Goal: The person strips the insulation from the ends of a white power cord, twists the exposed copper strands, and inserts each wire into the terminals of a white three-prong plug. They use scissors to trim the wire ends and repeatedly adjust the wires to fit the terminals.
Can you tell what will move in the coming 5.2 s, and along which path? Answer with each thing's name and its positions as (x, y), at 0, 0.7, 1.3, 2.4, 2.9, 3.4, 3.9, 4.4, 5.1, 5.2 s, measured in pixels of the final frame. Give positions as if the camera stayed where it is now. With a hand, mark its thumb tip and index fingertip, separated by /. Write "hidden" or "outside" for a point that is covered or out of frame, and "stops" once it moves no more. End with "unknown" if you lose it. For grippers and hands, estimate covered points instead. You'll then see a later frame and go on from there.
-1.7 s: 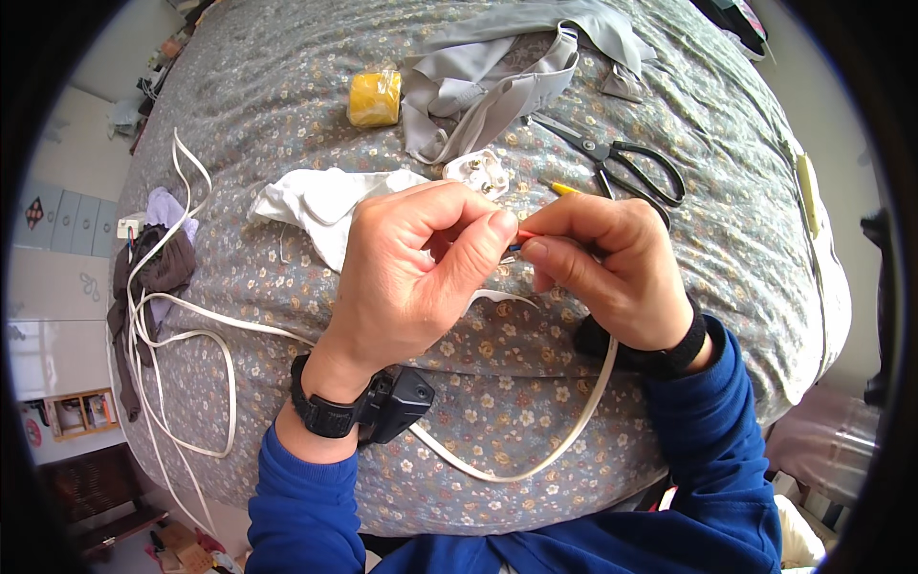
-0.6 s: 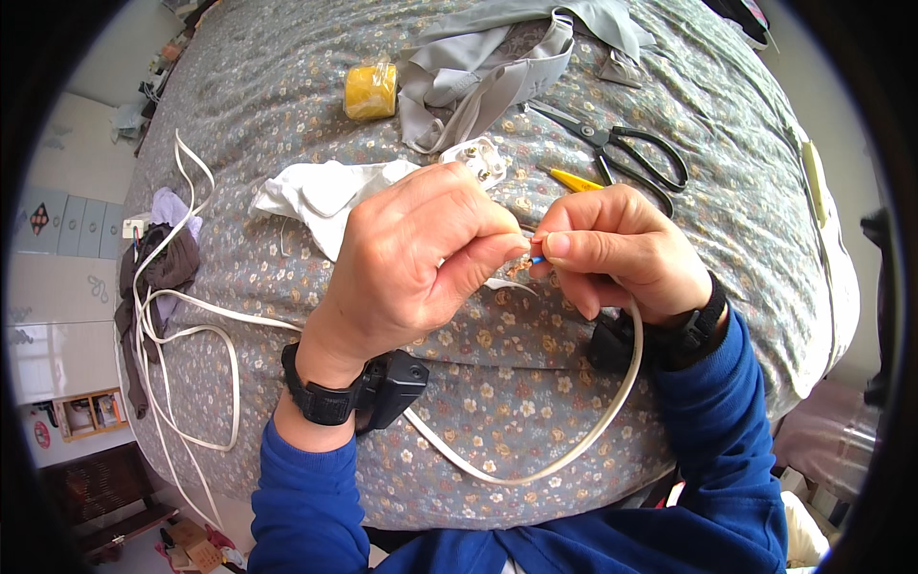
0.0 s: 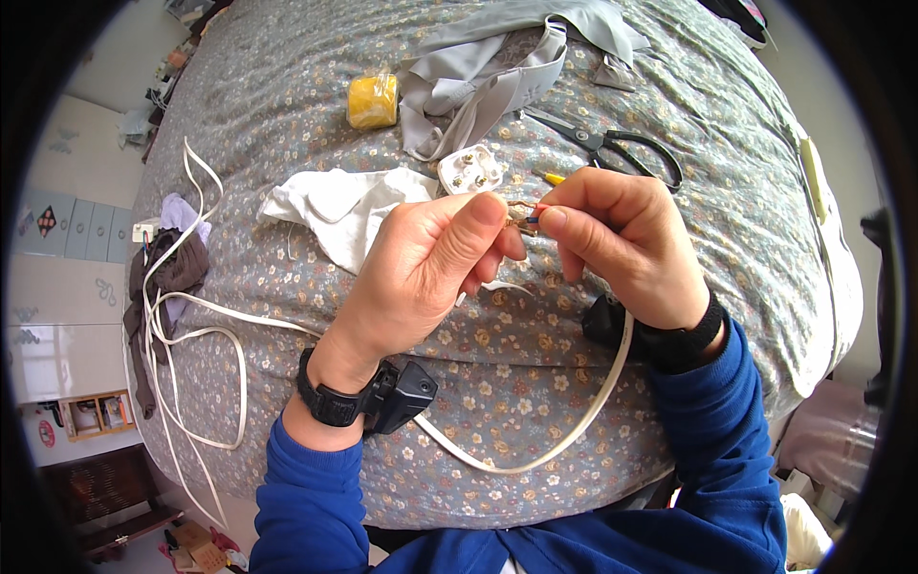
white power cord: (505, 471) (508, 470) (547, 459) (505, 482) (508, 477) (507, 473) (518, 478) (517, 480) (543, 473) (546, 473)
white three-prong plug: (469, 171) (469, 171) (469, 171) (469, 171) (469, 171) (462, 165) (478, 191) (484, 203) (482, 214) (482, 215)
left hand: (502, 198)/(509, 264) (528, 218)/(517, 259) (550, 219)/(538, 238) (514, 217)/(508, 266) (508, 235)/(492, 162) (474, 195)/(450, 134) (486, 247)/(462, 127) (486, 259)/(474, 136) (480, 265)/(464, 141) (480, 265)/(463, 140)
right hand: (543, 214)/(539, 228) (551, 205)/(549, 228) (574, 200)/(573, 217) (546, 217)/(549, 238) (549, 198)/(541, 232) (558, 186)/(547, 209) (571, 188)/(567, 206) (562, 207)/(569, 221) (561, 223)/(575, 233) (560, 225)/(574, 235)

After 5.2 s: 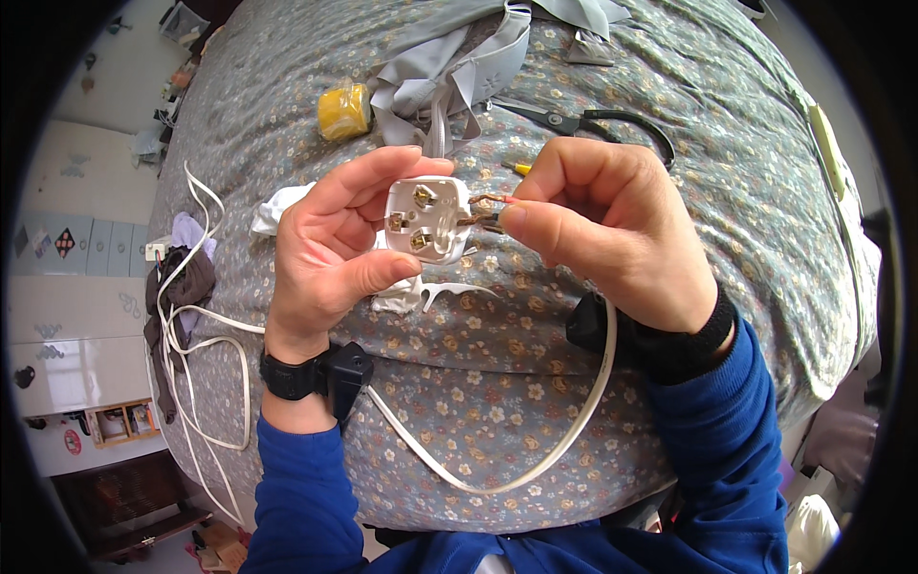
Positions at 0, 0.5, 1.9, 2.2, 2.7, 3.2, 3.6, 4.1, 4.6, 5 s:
white power cord: (491, 491) (479, 494) (475, 499) (472, 499) (466, 504) (469, 505) (461, 506) (461, 524) (459, 541) (453, 536)
white three-prong plug: (426, 220) (431, 218) (461, 254) (466, 265) (458, 252) (455, 256) (451, 243) stops
left hand: (419, 273)/(410, 143) (434, 274)/(427, 179) (452, 298)/(441, 227) (461, 310)/(449, 233) (456, 298)/(444, 224) (449, 294)/(448, 232) (421, 202)/(450, 252) (479, 271)/(466, 257) (440, 305)/(408, 261) (410, 283)/(435, 320)
right hand: (504, 222)/(528, 231) (509, 209)/(530, 230) (507, 277)/(532, 253) (511, 298)/(539, 261) (501, 268)/(518, 233) (517, 241)/(529, 240) (510, 262)/(531, 247) (499, 269)/(518, 269) (476, 267)/(472, 294) (458, 298)/(469, 315)

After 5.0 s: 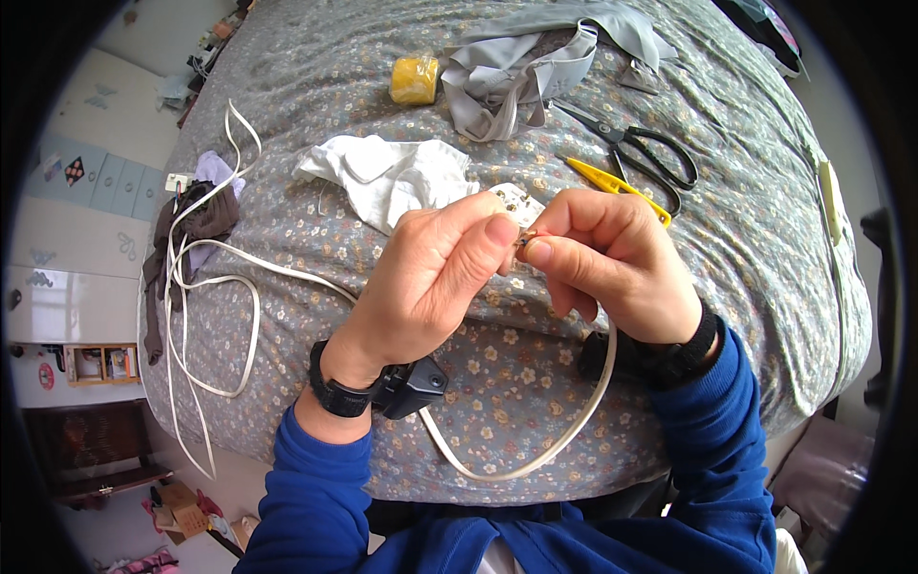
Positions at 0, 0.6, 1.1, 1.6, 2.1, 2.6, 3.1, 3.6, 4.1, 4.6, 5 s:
left hand: (503, 215)/(496, 266) (543, 252)/(513, 234) (528, 254)/(521, 231) (512, 242)/(521, 210) (535, 245)/(500, 267) (525, 306)/(508, 284) (503, 254)/(519, 229) (522, 220)/(502, 284) (538, 262)/(514, 242) (465, 174)/(495, 256) (513, 206)/(493, 274)
right hand: (532, 242)/(531, 263) (557, 218)/(541, 264) (535, 249)/(545, 281) (543, 250)/(534, 295) (534, 277)/(545, 272) (526, 307)/(539, 323) (548, 246)/(542, 296) (530, 251)/(532, 279) (552, 232)/(536, 293) (548, 248)/(536, 273) (531, 267)/(548, 264)

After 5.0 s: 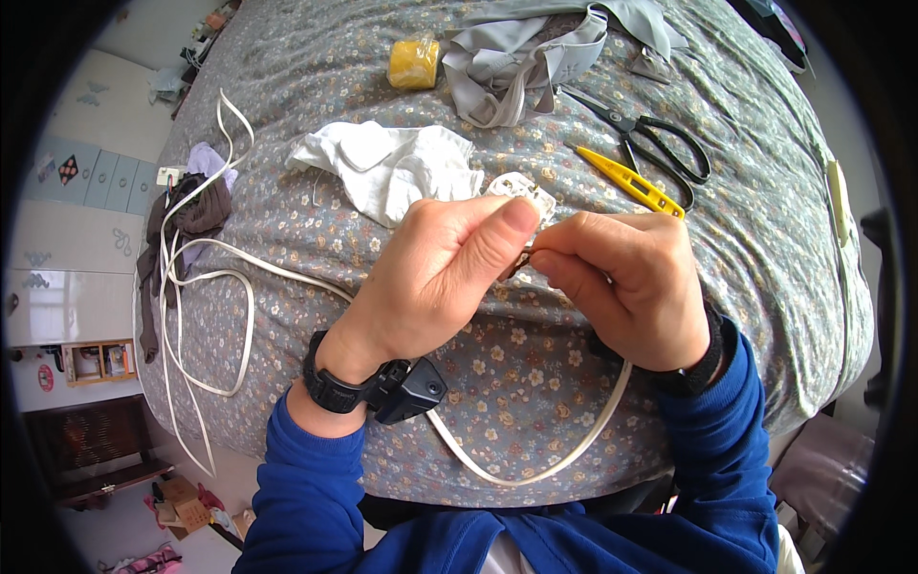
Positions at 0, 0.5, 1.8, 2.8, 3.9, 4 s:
left hand: (525, 199)/(501, 271) (541, 263)/(522, 241) (540, 226)/(517, 198) (506, 209)/(524, 226) (473, 162)/(520, 247) (492, 174)/(527, 259)
right hand: (542, 264)/(560, 261) (559, 239)/(550, 289) (564, 203)/(546, 256) (583, 187)/(567, 231) (567, 212)/(563, 244) (563, 217)/(565, 245)

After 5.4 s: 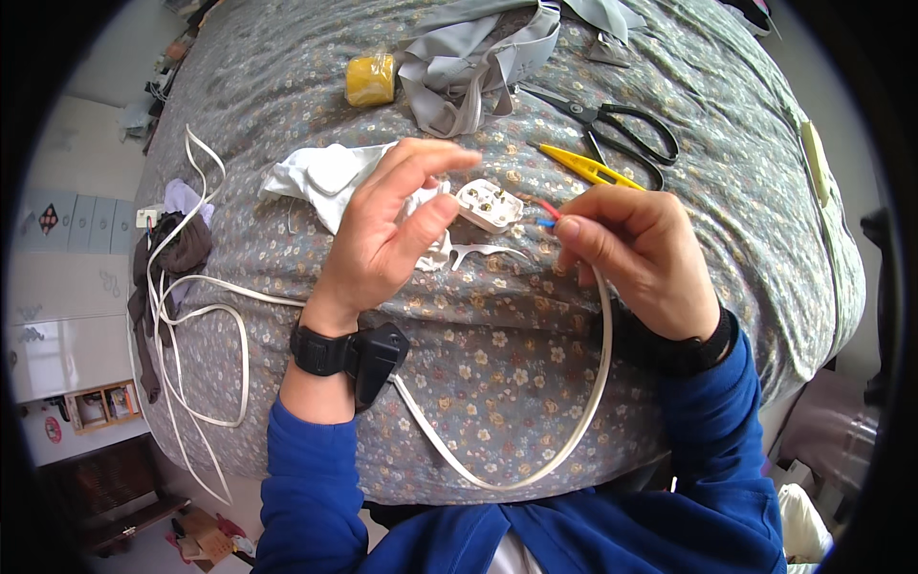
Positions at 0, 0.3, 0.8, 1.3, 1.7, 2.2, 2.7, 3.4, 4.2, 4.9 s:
white power cord: (499, 486) (495, 486) (495, 492) (510, 482) (560, 442) (555, 440) (519, 457) (514, 466) (516, 470) (511, 464)
white three-prong plug: (488, 205) (484, 206) (479, 214) (468, 210) (463, 206) (475, 216) (478, 221) (483, 228) (484, 228) (488, 237)
left hand: (473, 219)/(472, 167) (477, 240)/(486, 162) (482, 246)/(480, 173) (469, 246)/(450, 152) (455, 256)/(427, 145) (467, 277)/(445, 157) (471, 275)/(458, 162) (471, 281)/(463, 168) (472, 280)/(467, 179) (475, 290)/(478, 187)
right hand: (555, 223)/(556, 236) (572, 220)/(574, 219) (563, 239)/(571, 244) (567, 247)/(576, 248) (567, 251)/(576, 247) (564, 256)/(573, 249) (564, 255)/(570, 251) (563, 265)/(569, 259) (560, 263)/(568, 263) (552, 272)/(557, 266)

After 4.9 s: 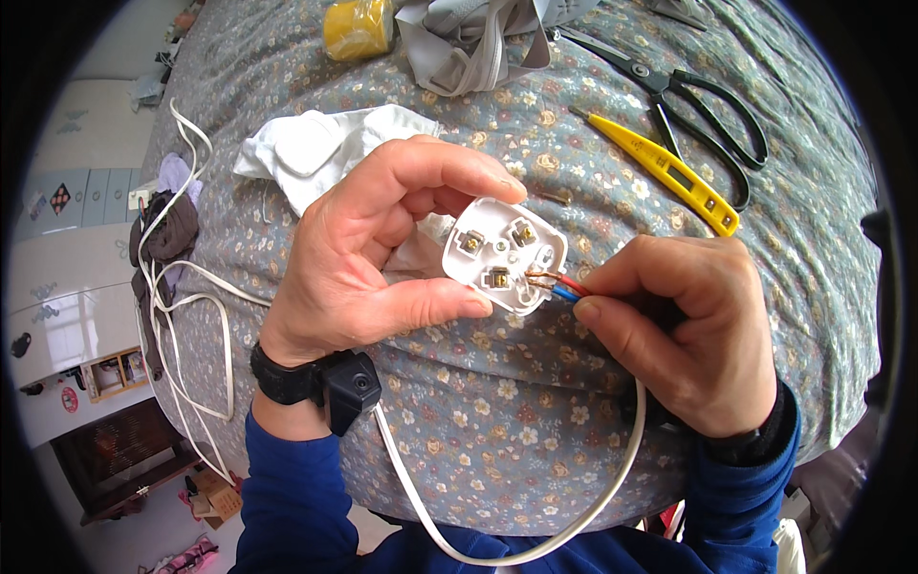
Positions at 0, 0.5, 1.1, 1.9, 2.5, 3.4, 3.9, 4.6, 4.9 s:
white three-prong plug: (503, 254) (514, 265) (519, 265) (524, 260) (523, 267) (527, 260) stops
left hand: (478, 327)/(491, 178) (490, 333)/(507, 188) (499, 330)/(507, 192) (494, 321)/(491, 256) (495, 322)/(494, 256) (502, 320)/(488, 256) (509, 319)/(488, 247) (506, 319)/(491, 242) (503, 298)/(511, 236)
right hand: (591, 310)/(599, 301) (583, 324)/(596, 311) (574, 323)/(596, 311) (582, 309)/(600, 297) (581, 312)/(596, 301) (570, 299)/(597, 300) (563, 305)/(590, 296) (570, 304)/(581, 290) (564, 295)/(578, 288)

